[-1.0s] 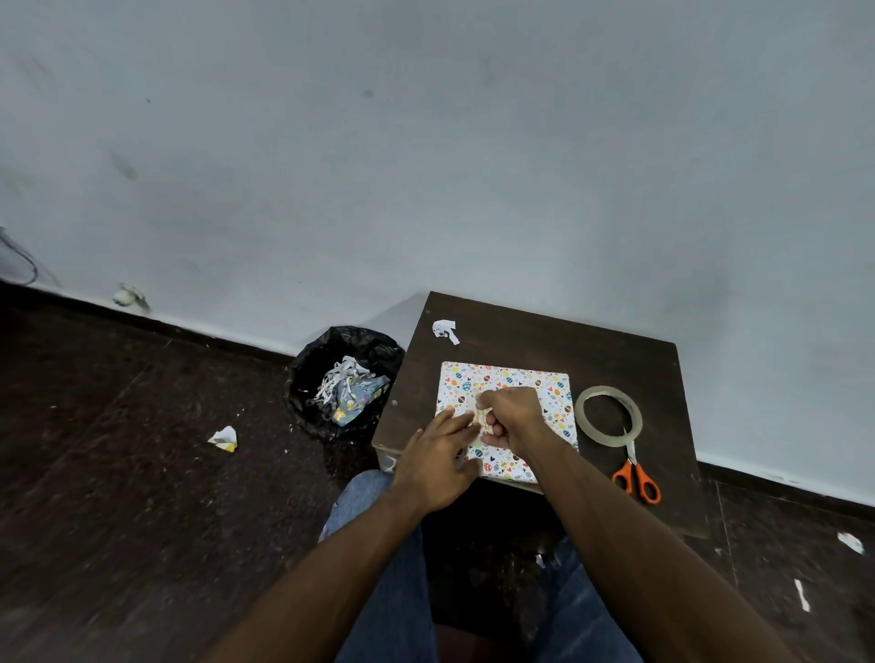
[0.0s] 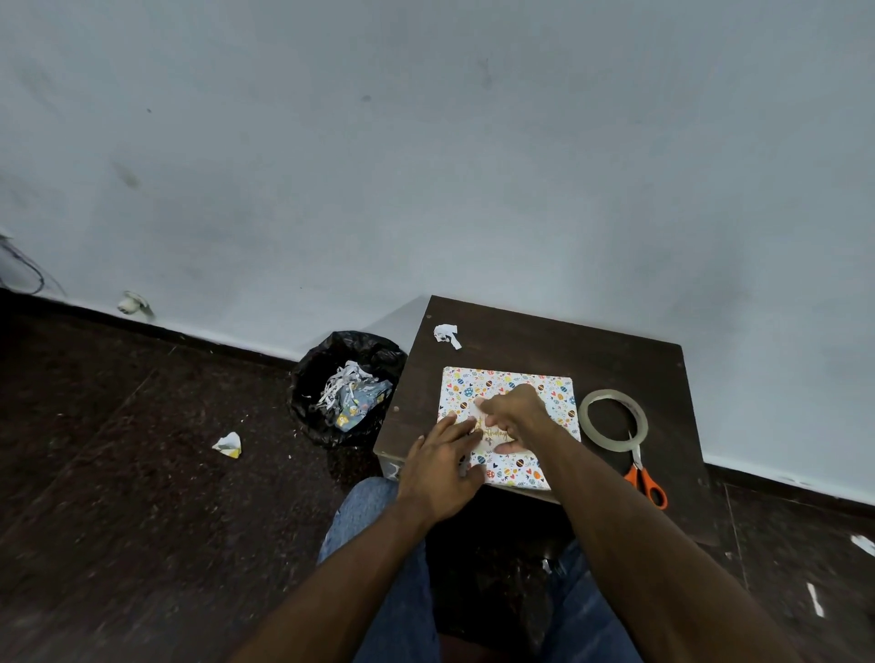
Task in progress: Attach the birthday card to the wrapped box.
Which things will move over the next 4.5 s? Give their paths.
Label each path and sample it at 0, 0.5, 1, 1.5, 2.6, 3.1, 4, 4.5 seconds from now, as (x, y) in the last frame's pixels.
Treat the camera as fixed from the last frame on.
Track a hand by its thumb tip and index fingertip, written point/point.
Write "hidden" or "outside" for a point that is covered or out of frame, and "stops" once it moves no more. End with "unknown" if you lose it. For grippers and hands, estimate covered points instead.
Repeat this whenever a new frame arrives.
patterned gift box with birthday card: (509, 427) (509, 427) (507, 430) (508, 423) (542, 340) stops
roll of clear tape: (612, 420) (612, 420) (612, 420) (612, 420) (612, 420) (597, 434) (606, 453) (618, 540)
orange-handled scissors: (641, 476) (641, 476) (641, 476) (641, 476) (641, 476) (643, 471) (698, 587) outside
dark wooden cabinet door: hidden hidden hidden hidden hidden hidden (517, 523) (511, 575)
left hand: (482, 464)/(479, 426) (483, 464)/(479, 426) (469, 453)/(466, 409) (466, 446)/(460, 427) (536, 399)/(543, 371) (594, 461)/(595, 445) (593, 480)/(587, 471) (585, 555)/(590, 543)
right hand: (476, 405)/(485, 421) (493, 429)/(506, 442) (573, 444)/(583, 442) (552, 443)/(570, 456) (621, 383)/(641, 391) (632, 476)/(651, 470) (691, 563)/(695, 541) (693, 662)/outside

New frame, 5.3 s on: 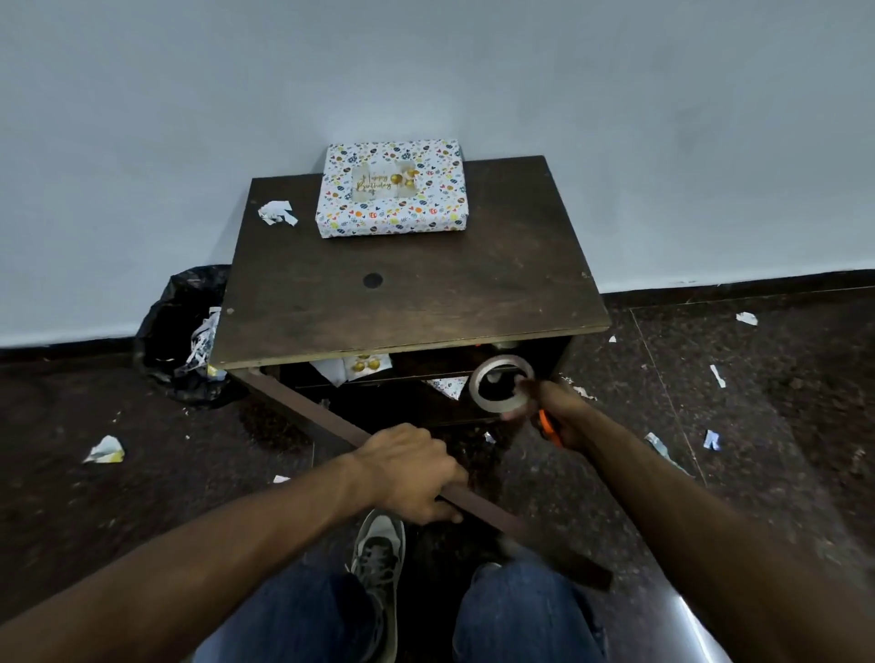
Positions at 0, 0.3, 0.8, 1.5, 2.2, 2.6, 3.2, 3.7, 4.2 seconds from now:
roll of clear tape: (502, 384) (443, 365) (435, 359) (434, 359) (433, 359) hidden hidden hidden hidden
orange-handled scissors: (545, 421) (474, 400) (462, 390) (411, 364) (399, 360) hidden hidden hidden hidden
dark wooden cabinet door: (417, 478) (395, 475) (404, 479) (408, 475) (425, 456) (416, 422) (420, 397) (420, 397) hidden
crumpled white paper scrap: (278, 213) (278, 213) (278, 213) (278, 213) (278, 213) (278, 213) (278, 213) (288, 214) (277, 238)
left hand: (464, 511)/(453, 484) (451, 503)/(444, 483) (450, 497)/(448, 478) (457, 501)/(442, 477) (481, 475)/(468, 442) (452, 415)/(471, 356) (396, 361)/(408, 297) (278, 219)/(278, 198) (249, 228)/(253, 226)
right hand: (519, 382)/(511, 390) (453, 366)/(454, 375) (460, 361)/(468, 367) (413, 356)/(409, 353) (459, 389)/(450, 391) (536, 432)/(527, 389) (493, 364)/(499, 298) (327, 224)/(326, 225) (259, 211)/(262, 211)

